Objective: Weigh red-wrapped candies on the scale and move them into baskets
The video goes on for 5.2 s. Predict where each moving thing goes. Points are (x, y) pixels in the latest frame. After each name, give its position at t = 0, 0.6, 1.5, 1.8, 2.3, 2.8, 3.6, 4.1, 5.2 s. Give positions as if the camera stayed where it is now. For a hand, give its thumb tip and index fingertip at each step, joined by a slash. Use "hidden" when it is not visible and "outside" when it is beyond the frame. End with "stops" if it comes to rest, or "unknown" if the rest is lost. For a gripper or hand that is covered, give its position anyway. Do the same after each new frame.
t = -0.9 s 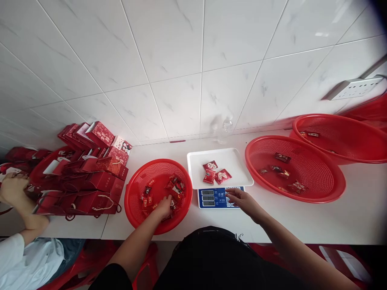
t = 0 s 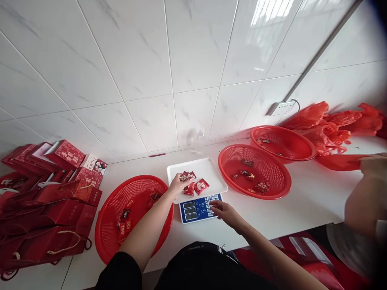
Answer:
small red wrapped candy: hidden hidden hidden (164, 220) (181, 185) (187, 179) hidden hidden hidden
left hand: (193, 180)/(187, 176) (181, 181)/(180, 177) (168, 226)/(167, 225) (170, 227)/(168, 225) (187, 188)/(186, 185) (188, 178)/(187, 167) (168, 246)/(166, 222) (167, 237)/(164, 219) (128, 216)/(117, 209)
right hand: (210, 207)/(208, 205) (208, 208)/(206, 205) (205, 211)/(203, 208) (207, 213)/(205, 210) (204, 213)/(202, 210) (214, 218)/(211, 215) (205, 226)/(203, 223) (216, 216)/(214, 215) (209, 222)/(207, 220)

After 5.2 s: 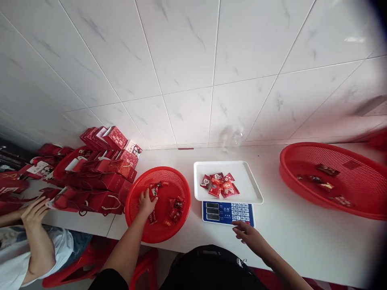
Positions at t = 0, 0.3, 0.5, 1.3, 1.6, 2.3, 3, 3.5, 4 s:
red plastic mesh basket: (378, 163) (378, 163) (378, 163) (350, 224) (324, 204) (328, 209) stops
handful of red wrapped candies: (223, 185) (223, 185) (223, 185) (223, 185) (223, 185) (219, 179) (305, 201) (304, 205) (304, 205)
bunch of red candy packets: hidden hidden hidden hidden hidden hidden (218, 182) (213, 177) (213, 174)
left hand: (155, 197)/(147, 189) (158, 196)/(150, 188) (163, 189)/(156, 181) (178, 229)/(187, 208) (182, 223)/(186, 208) (181, 222)/(184, 211) (185, 214)/(188, 207) (176, 219)/(178, 211) (171, 226)/(174, 218)
right hand: (233, 228)/(230, 224) (234, 227)/(231, 223) (242, 226)/(239, 222) (280, 209)/(281, 203) (262, 192)/(269, 183) (212, 182)/(210, 178) (274, 183)/(281, 175) (209, 182)/(212, 169) (210, 171)/(209, 167)

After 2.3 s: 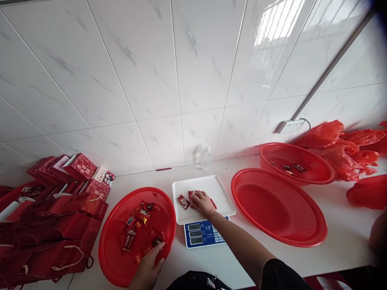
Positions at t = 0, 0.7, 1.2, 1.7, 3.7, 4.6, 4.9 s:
handful of red wrapped candies: (197, 198) (264, 206) (266, 211) stops
bunch of red candy packets: hidden (196, 201) (190, 197) (190, 194) (266, 195) stops
left hand: (163, 260)/(166, 243) (166, 248)/(169, 237) (157, 257)/(159, 245) (152, 269)/(155, 256) (142, 230)/(131, 218) (138, 254)/(141, 234) (136, 235)/(136, 227)
right hand: (191, 203)/(189, 198) (240, 194)/(244, 185) (188, 203)/(190, 188) (188, 191)/(187, 187) (250, 224)/(246, 215) (224, 233)/(221, 225) (222, 234)/(218, 226)

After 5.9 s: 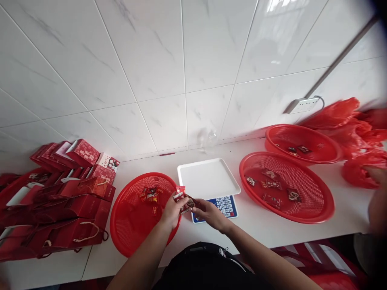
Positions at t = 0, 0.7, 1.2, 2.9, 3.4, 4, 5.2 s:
red and white candy packet: (189, 203) (211, 177) stops
square red candy packet: (180, 193) (202, 202) (205, 185) stops
dark red candy packet: hidden (194, 213) (189, 211) (206, 223) (210, 225) (210, 225) (210, 215)
left hand: (189, 198)/(187, 195) (204, 212)/(201, 209) (195, 208)/(193, 204) (167, 234)/(163, 224) (165, 238)/(166, 234) (175, 244)/(179, 236) (161, 218)/(159, 217)
right hand: (193, 208)/(190, 204) (203, 206)/(205, 210) (210, 196)/(208, 195) (207, 221)/(207, 225) (210, 223)/(210, 227) (209, 223)/(209, 228) (210, 216)/(210, 219)

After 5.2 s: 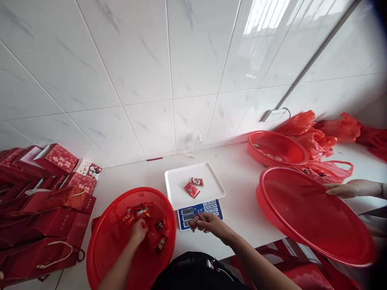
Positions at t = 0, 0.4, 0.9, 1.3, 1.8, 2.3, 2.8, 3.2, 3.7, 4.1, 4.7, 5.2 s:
dark red candy packet: (196, 222) (202, 222) (208, 223) (213, 223) (209, 222) (211, 222) (196, 191) hidden hidden hidden hidden hidden
few small red candies: (143, 223) (146, 207) (182, 179) (188, 177) (184, 180) (183, 183) stops
left hand: (147, 228)/(145, 228) (154, 206)/(148, 208) (187, 180)/(186, 180) (193, 178)/(193, 177) (185, 182)/(187, 178) (194, 189)/(191, 180) (159, 218)/(158, 216) (141, 229)/(132, 219) (147, 229)/(145, 224) (146, 204)/(140, 202) (162, 236)/(164, 228) (176, 228)/(169, 215)
right hand: (196, 222)/(197, 225) (202, 222)/(201, 225) (210, 223)/(208, 226) (214, 224)/(212, 226) (211, 223)/(210, 226) (212, 221)/(210, 225) (199, 195)/(197, 193) (199, 227)/(196, 226) (197, 227)/(195, 225) (196, 226)/(194, 223) (191, 201)/(187, 193) (192, 195)/(188, 191)

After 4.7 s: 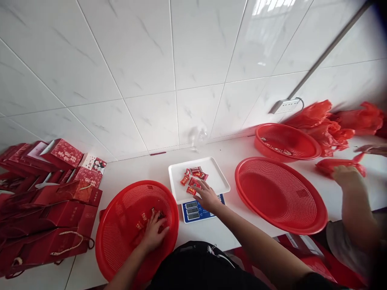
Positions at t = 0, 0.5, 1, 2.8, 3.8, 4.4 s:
round red plastic basket: (137, 234) (137, 230) (137, 227) hidden (142, 216) (142, 216)
handful of red wrapped candies: (194, 187) (197, 186) (261, 182) hidden (270, 200) (270, 200)
bunch of red candy packets: hidden (198, 172) (198, 172) (261, 188) (277, 207) (277, 207)
left hand: (167, 229)/(168, 221) (180, 222)/(173, 209) (178, 233)/(173, 209) unknown
right hand: (195, 195)/(191, 187) (196, 189)/(192, 185) (254, 180)/(256, 174) (255, 182)/(257, 174) (191, 238)/(180, 226) (203, 233)/(196, 223)

